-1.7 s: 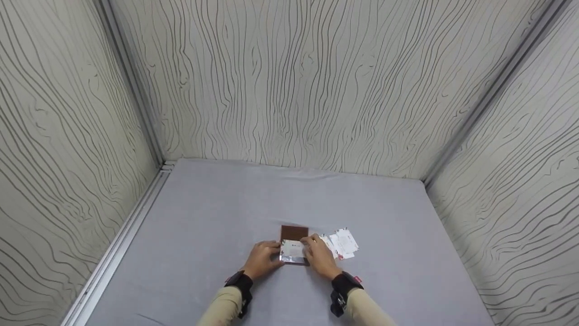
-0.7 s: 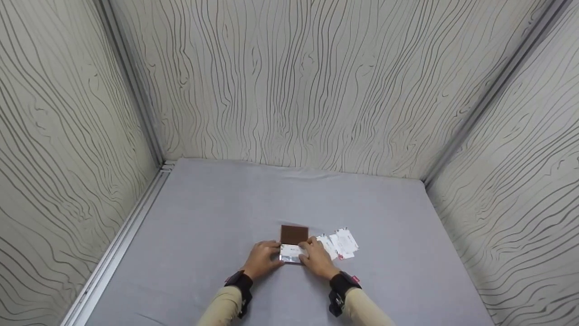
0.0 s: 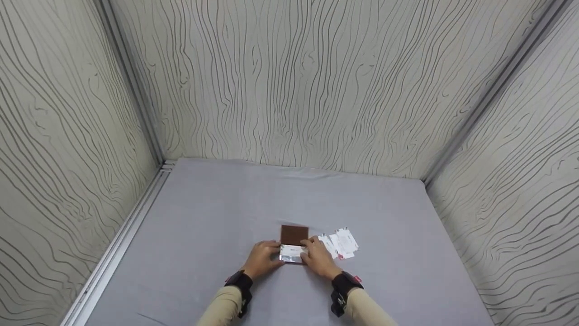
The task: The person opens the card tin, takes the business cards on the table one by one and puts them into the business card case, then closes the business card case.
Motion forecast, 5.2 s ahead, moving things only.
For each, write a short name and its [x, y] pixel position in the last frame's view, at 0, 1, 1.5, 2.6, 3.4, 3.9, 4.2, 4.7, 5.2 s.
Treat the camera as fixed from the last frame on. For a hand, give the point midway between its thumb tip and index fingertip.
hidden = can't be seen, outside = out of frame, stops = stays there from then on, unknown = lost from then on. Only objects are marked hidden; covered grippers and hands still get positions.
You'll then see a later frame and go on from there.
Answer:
small bunch of white business cards: [327, 244] [327, 244] [327, 244] [325, 250] [323, 249] [324, 248] [325, 244] [320, 240] [313, 238]
right hand: [309, 255] [329, 254] [336, 257] [337, 262] [335, 260] [339, 252] [338, 250] [335, 245] [327, 242]

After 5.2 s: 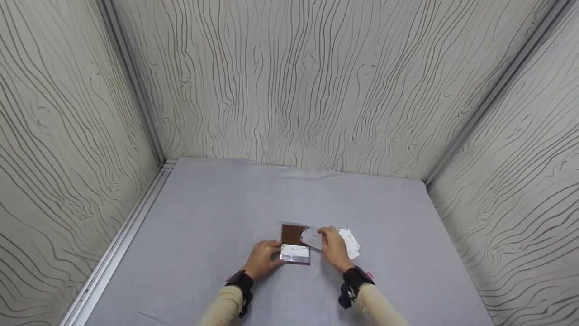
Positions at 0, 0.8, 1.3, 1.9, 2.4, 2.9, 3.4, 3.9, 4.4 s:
small bunch of white business cards: [313, 238] [297, 241] [295, 244] [294, 247] stops
right hand: [327, 242] [312, 244] [310, 247] [309, 250] [305, 254] [305, 255] [328, 249] [347, 249] [357, 252]

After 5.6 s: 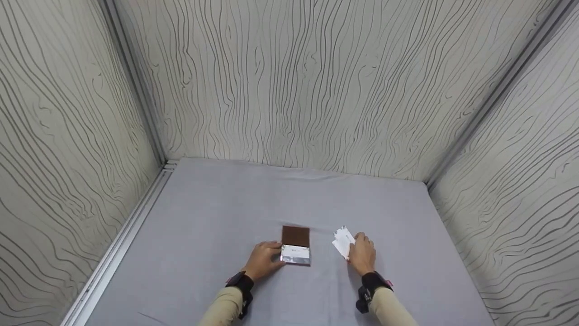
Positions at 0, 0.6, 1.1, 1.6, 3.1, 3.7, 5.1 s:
small bunch of white business cards: [344, 241] [337, 237] [326, 237] [309, 238] [293, 249] stops
right hand: [360, 249] [353, 243] [342, 243] [326, 243] [309, 252] [307, 255] [345, 253]

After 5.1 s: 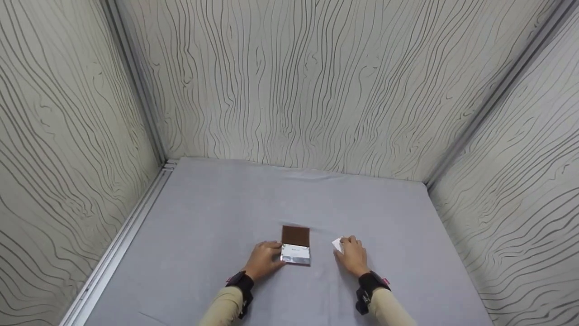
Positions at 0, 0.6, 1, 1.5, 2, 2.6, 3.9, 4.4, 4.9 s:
white business card with red corners: [339, 244] [344, 247] [343, 247] [338, 243] [316, 239] [300, 243] [296, 251] stops
right hand: [345, 253] [354, 258] [354, 259] [354, 250] [331, 244] [312, 245] [311, 250] [316, 243] [318, 236]

